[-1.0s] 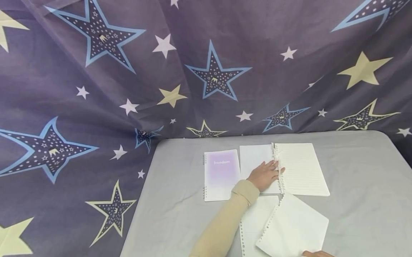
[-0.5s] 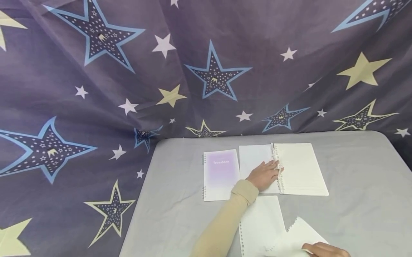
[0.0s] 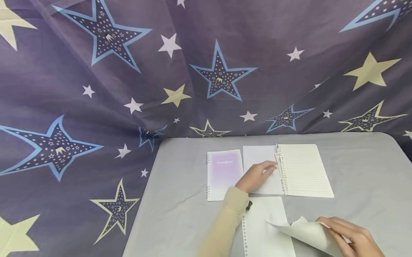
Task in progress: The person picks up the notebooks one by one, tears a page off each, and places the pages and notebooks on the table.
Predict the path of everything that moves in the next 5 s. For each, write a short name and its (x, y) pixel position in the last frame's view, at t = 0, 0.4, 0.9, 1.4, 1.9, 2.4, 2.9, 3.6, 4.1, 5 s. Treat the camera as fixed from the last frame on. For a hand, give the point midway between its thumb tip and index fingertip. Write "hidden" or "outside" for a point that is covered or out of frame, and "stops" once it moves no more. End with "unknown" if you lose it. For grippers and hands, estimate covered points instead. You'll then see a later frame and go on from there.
torn white notebook page: (310, 235) (319, 225) (323, 218) (327, 226) (327, 229) (329, 233) (329, 235) (335, 235) stops
left hand: (268, 165) (275, 204) (293, 220) (297, 228) (299, 234) (303, 241) (296, 231) (258, 193) (246, 180) (238, 176)
right hand: (310, 221) (328, 209) (350, 193) (348, 198) (342, 201) (339, 208) (339, 204) (297, 193) (276, 187) (273, 186)

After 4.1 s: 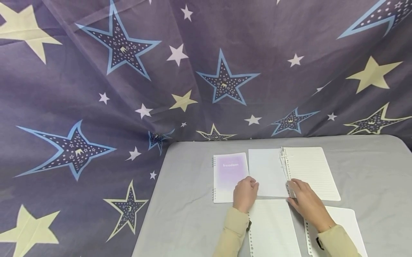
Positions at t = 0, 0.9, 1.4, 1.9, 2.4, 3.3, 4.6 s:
spiral notebook with blue lettered cover: (293, 173) (293, 173) (293, 172) (294, 171) (297, 171) (305, 172) (308, 172)
left hand: (251, 182) (243, 178) (245, 172) (252, 166) (259, 163) (288, 172) (298, 185)
right hand: (281, 189) (279, 188) (278, 188) (270, 184) (267, 179) (298, 175) (325, 190)

